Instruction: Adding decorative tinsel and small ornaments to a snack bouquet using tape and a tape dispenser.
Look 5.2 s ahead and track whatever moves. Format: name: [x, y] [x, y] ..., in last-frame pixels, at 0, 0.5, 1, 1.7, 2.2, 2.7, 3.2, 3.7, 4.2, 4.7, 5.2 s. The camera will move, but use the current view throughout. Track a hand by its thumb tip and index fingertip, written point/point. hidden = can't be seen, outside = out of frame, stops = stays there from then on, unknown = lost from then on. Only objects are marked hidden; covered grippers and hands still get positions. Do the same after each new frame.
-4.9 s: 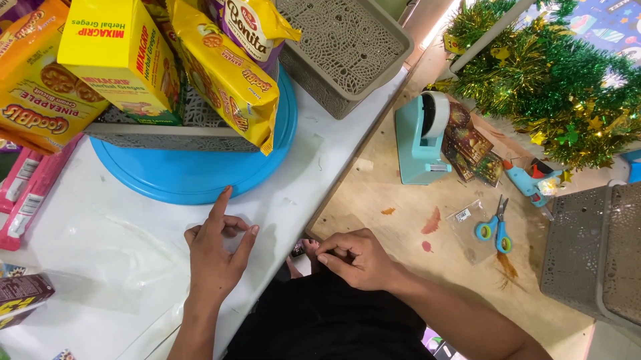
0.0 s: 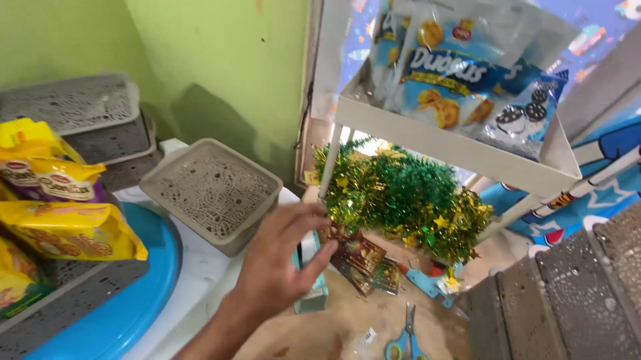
small green and gold ornament in clear wrapper: [450, 284] [450, 284] [450, 284] [452, 277] [407, 289] [209, 313] outside outside outside outside outside
left hand: [334, 245]/[327, 228] [388, 276]/[384, 273] [358, 283]/[360, 268] [431, 279]/[435, 287] [402, 281]/[407, 283] [171, 322]/[185, 311] outside outside outside outside outside

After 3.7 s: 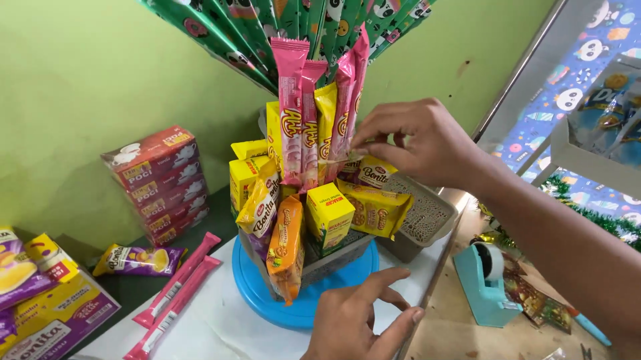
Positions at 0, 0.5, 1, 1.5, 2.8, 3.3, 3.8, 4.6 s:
small green and gold ornament in clear wrapper: [346, 163] [331, 144] [332, 150] [332, 240] [392, 274] [467, 339] outside outside
left hand: [417, 312]/[407, 273] [412, 315]/[397, 270] [406, 309]/[394, 274] [333, 264]/[317, 237] [392, 281]/[390, 270] [464, 341]/[461, 344] outside outside/[493, 325]
right hand: [361, 150]/[353, 149] [328, 125]/[326, 123] [336, 128]/[340, 132] [362, 227]/[369, 221] [404, 277]/[424, 255] [482, 339]/[477, 322] outside [513, 299]/[509, 302]

